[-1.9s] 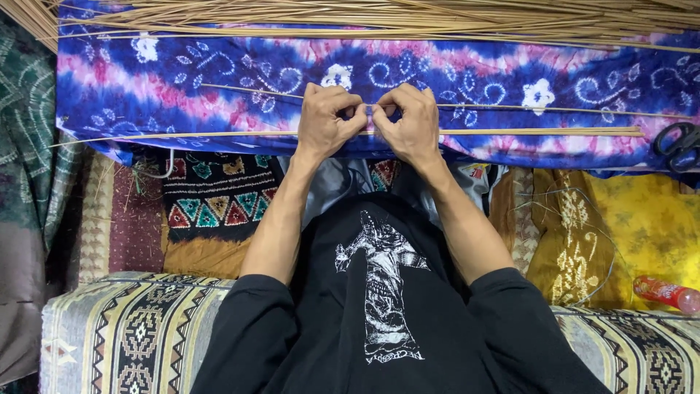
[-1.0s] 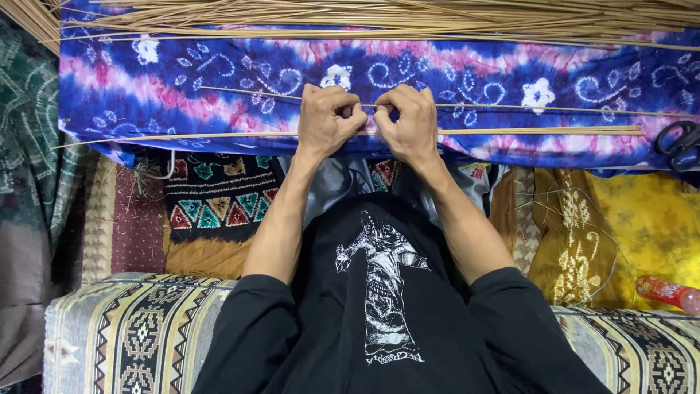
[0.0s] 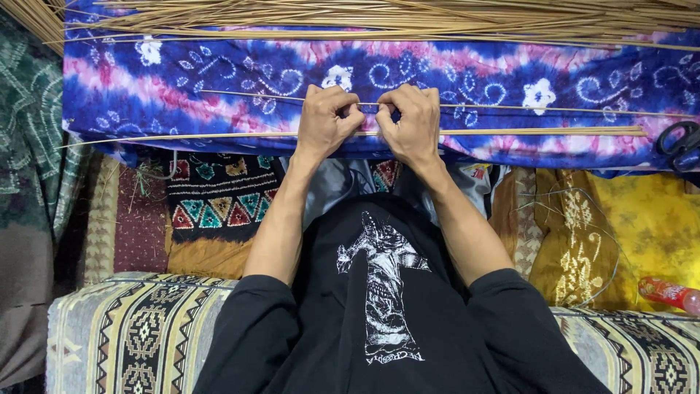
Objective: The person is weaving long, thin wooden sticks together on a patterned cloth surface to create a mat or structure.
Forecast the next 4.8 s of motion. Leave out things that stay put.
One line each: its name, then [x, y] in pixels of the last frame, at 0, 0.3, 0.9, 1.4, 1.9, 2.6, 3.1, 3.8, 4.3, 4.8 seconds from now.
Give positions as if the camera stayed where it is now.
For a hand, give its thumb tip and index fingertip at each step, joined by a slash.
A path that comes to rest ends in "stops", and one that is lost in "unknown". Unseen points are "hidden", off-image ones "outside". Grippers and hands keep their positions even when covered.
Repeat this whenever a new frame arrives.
left hand: [357, 106]/[359, 110] [356, 107]/[359, 109] [349, 108]/[359, 108] [346, 88]/[343, 79] [355, 107]/[338, 107] [349, 109]/[343, 113] [346, 108]/[343, 113] [331, 96]/[339, 93] [353, 113]/[348, 108] [352, 111]/[350, 112]
right hand: [381, 106]/[380, 106] [380, 106]/[379, 106] [382, 105]/[381, 106] [387, 102]/[383, 104] [384, 103]/[385, 107] [360, 106]/[366, 111] stops

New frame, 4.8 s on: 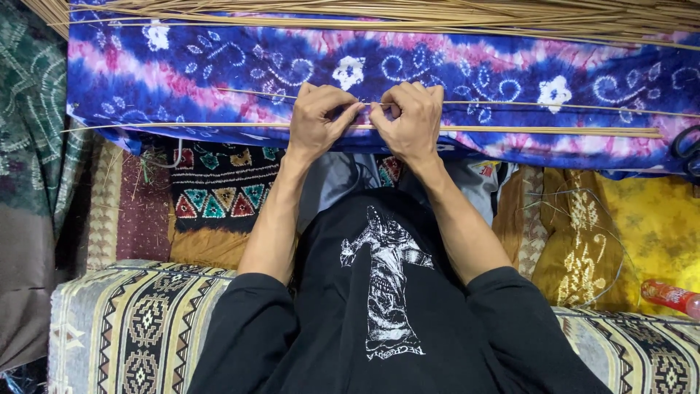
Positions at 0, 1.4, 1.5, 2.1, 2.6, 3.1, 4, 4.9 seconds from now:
right hand: [369, 102]/[384, 109] [373, 103]/[382, 106] [373, 102]/[382, 107] [378, 102]/[383, 107] [384, 102]/[382, 102] [380, 102]/[381, 106] [383, 102]/[384, 107] [386, 103]/[381, 103]

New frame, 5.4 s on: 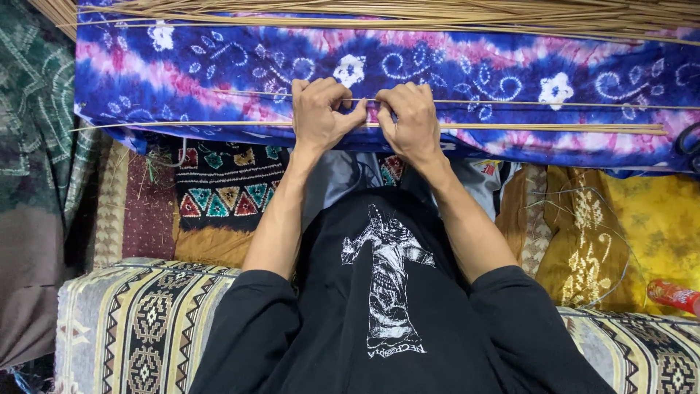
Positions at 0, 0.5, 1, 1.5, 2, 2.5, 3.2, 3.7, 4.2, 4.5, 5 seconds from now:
left hand: [370, 99]/[347, 108] [365, 100]/[348, 109] [360, 101]/[348, 108] [359, 101]/[348, 107] [355, 101]/[349, 106] [362, 101]/[350, 107] [354, 102]/[348, 107] [363, 103]/[349, 109] stops

